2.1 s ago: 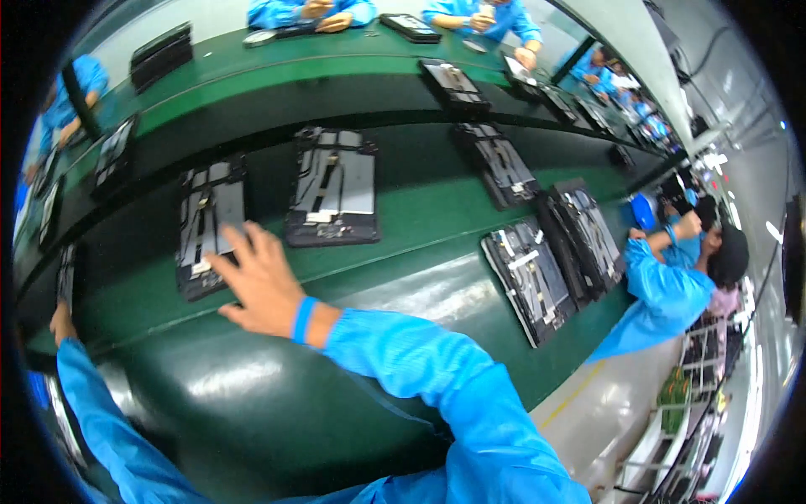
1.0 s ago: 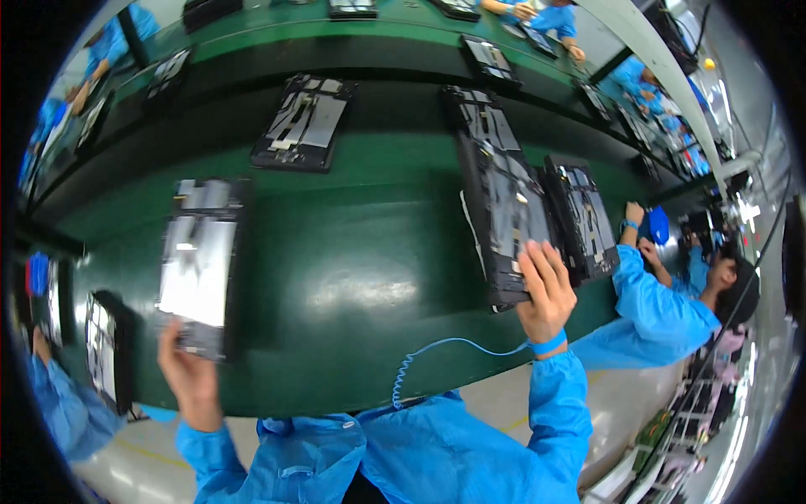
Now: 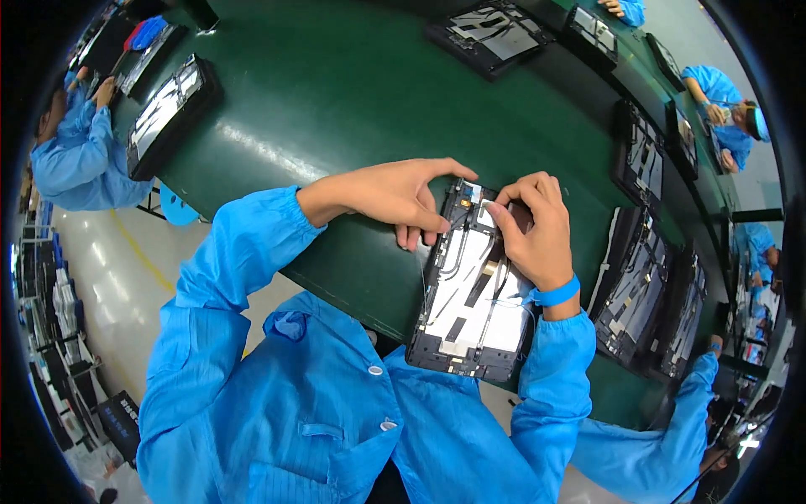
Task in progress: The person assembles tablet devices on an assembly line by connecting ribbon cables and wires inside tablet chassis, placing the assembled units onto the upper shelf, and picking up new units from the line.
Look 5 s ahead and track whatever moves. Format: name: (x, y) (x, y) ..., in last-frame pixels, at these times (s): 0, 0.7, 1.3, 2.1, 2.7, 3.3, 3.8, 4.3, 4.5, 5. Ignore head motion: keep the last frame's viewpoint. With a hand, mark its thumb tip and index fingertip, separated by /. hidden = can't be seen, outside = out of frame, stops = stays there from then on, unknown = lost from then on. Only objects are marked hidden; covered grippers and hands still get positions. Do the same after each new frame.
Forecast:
left hand: (445, 230)/(468, 180) (442, 238)/(470, 188) (438, 234)/(470, 189) (439, 237)/(456, 219) (444, 260)/(452, 237) (469, 265)/(474, 223) (451, 272)/(488, 268) (495, 289)/(513, 265) (495, 286)/(521, 257) (499, 287)/(521, 260)
right hand: (493, 212)/(499, 202) (492, 205)/(504, 206) (500, 242)/(513, 240) (500, 244)/(514, 242) (499, 259)/(512, 258) (533, 255)/(541, 243) (538, 263)/(548, 245) (539, 261)/(550, 247) (538, 262)/(549, 248) (531, 231)/(547, 223)

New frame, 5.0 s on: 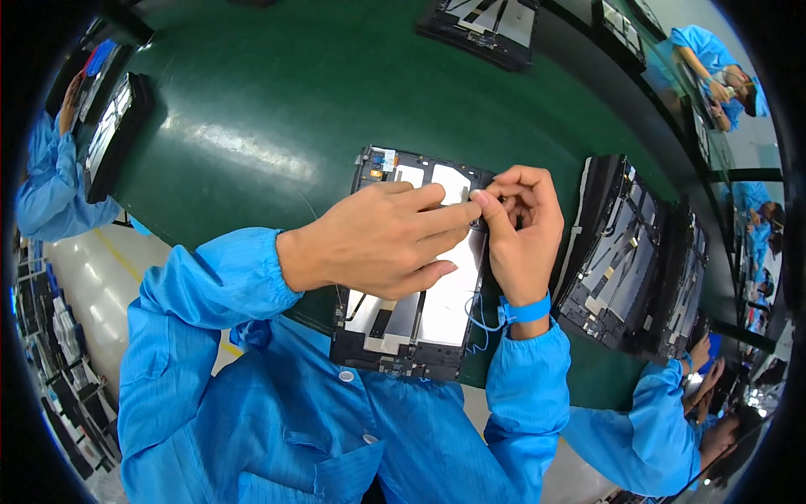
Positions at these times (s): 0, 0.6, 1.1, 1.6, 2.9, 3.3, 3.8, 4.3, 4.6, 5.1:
open tablet chassis with ribbon cables: (413, 265) (414, 265) (410, 255) (407, 254) (336, 305) (353, 285) (358, 284) (358, 284) (361, 279) (366, 273)
left hand: (438, 264)/(463, 229) (441, 261)/(459, 230) (438, 267)/(457, 235) (441, 268)/(457, 236) (347, 227)/(351, 197) (333, 315)/(343, 300) (335, 305)/(343, 293) (336, 303)/(347, 286) (338, 275)/(349, 262) (336, 276)/(346, 262)
right hand: (476, 192)/(497, 180) (465, 189)/(480, 165) (474, 233)/(492, 172) (479, 231)/(490, 181) (363, 275)/(363, 265) (379, 249)/(376, 249) (376, 247)/(372, 245) (372, 247)/(368, 242) (363, 241)/(362, 230) (366, 240)/(363, 229)

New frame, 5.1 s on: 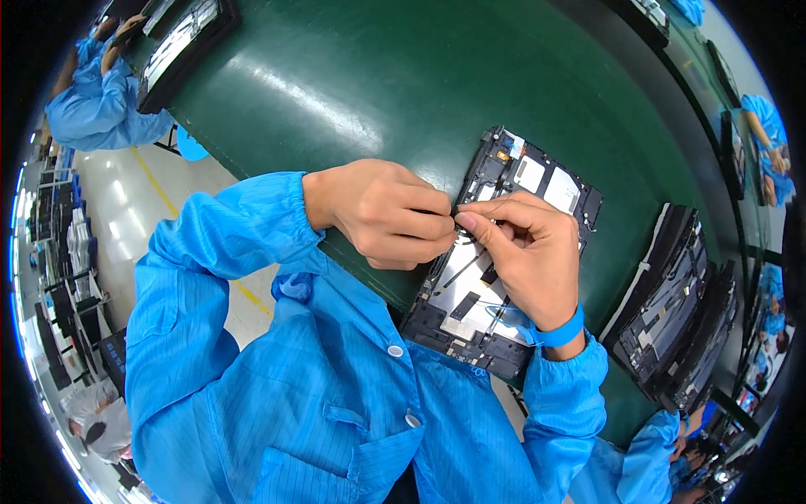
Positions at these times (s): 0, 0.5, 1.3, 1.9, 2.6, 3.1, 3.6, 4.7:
open tablet chassis with ribbon cables: (500, 256) (497, 265) (520, 234) (500, 253) (528, 237) (604, 71) (641, 8) (641, 8)
open tablet chassis with ribbon cables: (575, 35) (575, 35) (575, 35) (575, 35) (575, 35) (575, 35) outside (511, 227)
left hand: (425, 249)/(440, 237) (429, 243)/(448, 231) (456, 190)/(481, 181) (467, 180)/(489, 173) (440, 293)/(490, 247) (528, 147)/(569, 122) outside (389, 246)/(358, 214)
right hand: (467, 220)/(466, 209) (476, 195)/(479, 180) (506, 168)/(511, 152) (518, 161)/(522, 152) (519, 165)/(528, 146) (650, 176)/(690, 143) (529, 119)/(543, 89) (608, 206)/(620, 187)

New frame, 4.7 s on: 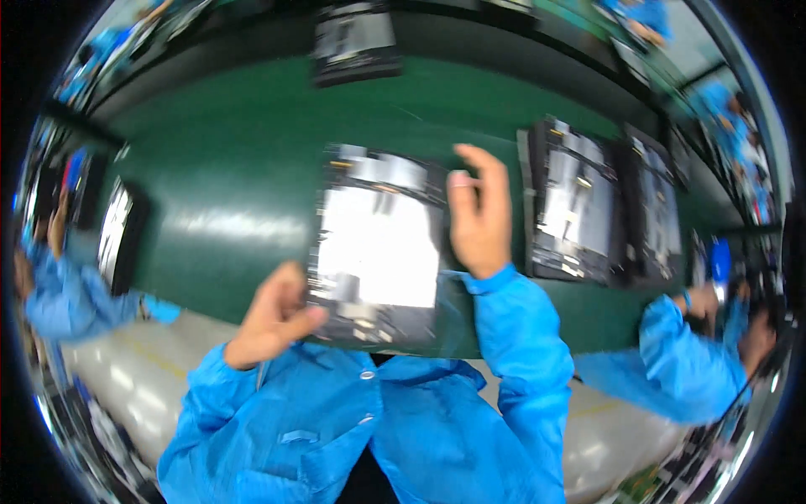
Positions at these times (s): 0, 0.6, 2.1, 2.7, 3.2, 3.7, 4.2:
open tablet chassis with ribbon cables: (378, 246) (385, 284) (388, 283) (399, 281) stops
left hand: (318, 309)/(286, 299) (374, 244)/(369, 212) (374, 244)/(369, 212) (371, 256)/(375, 248) (373, 273)/(378, 245) (382, 263)/(368, 236) (370, 282)/(388, 254)
right hand: (447, 176)/(451, 153) (428, 214)/(425, 192) (438, 228)/(439, 218) (441, 248)/(449, 244) (438, 267)/(444, 263) (443, 246)/(453, 243) (452, 222)/(462, 219)

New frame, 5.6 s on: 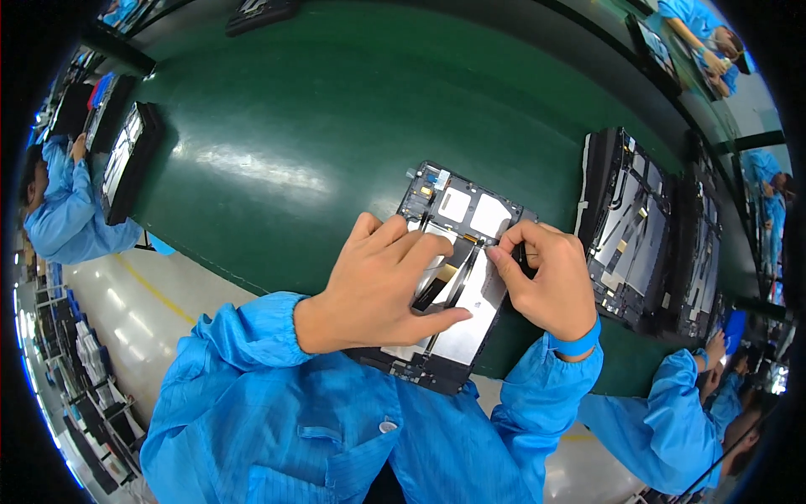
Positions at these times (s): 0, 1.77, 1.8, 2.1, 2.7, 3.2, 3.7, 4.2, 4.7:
left hand: (443, 302)/(447, 253) (456, 295)/(492, 258) (457, 294)/(492, 258) (465, 295)/(492, 259) (463, 298)/(494, 257) (454, 292)/(485, 265) (447, 287)/(489, 260) (450, 283)/(487, 263) (447, 294)/(483, 268)
right hand: (495, 255)/(508, 253) (513, 266)/(520, 267) (514, 266)/(520, 266) (514, 263)/(520, 262) (521, 256)/(526, 255) (510, 229)/(519, 222) (496, 218)/(503, 216) (504, 236)/(513, 203) (512, 270)/(511, 199)

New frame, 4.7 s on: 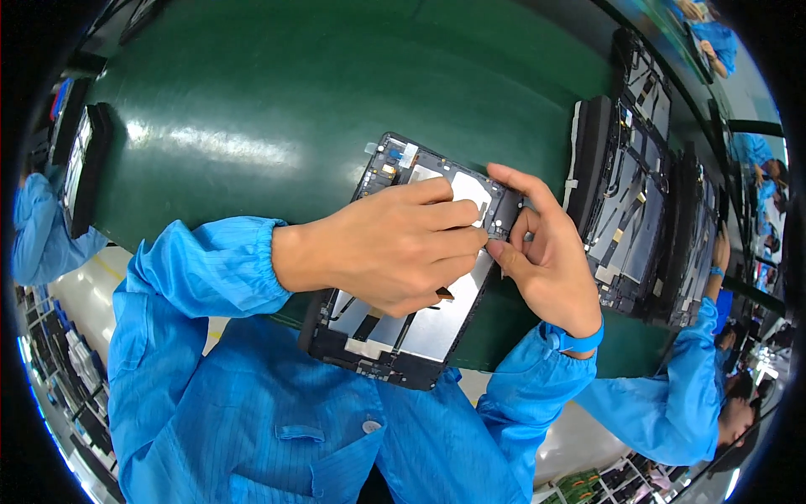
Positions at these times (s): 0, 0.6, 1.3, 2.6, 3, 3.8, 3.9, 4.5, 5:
open tablet chassis with ribbon cables: (412, 261) (410, 262) (394, 266) (396, 271) (397, 271) (395, 267) (396, 267) (393, 265) (409, 260)
left hand: (420, 284)/(459, 256) (426, 319)/(454, 263) (315, 299)/(340, 280) (336, 290)/(343, 261) (338, 291)/(342, 259) (356, 250)/(359, 215) (357, 236)/(365, 200) (346, 236)/(374, 195) (352, 357)/(390, 335)
right hand: (492, 256)/(491, 176) (493, 248)/(496, 177) (389, 284)/(384, 268) (413, 226)/(398, 202) (412, 223)/(400, 204) (406, 188)/(401, 177) (404, 187)/(402, 172) (409, 187)/(418, 158) (484, 143)/(503, 145)

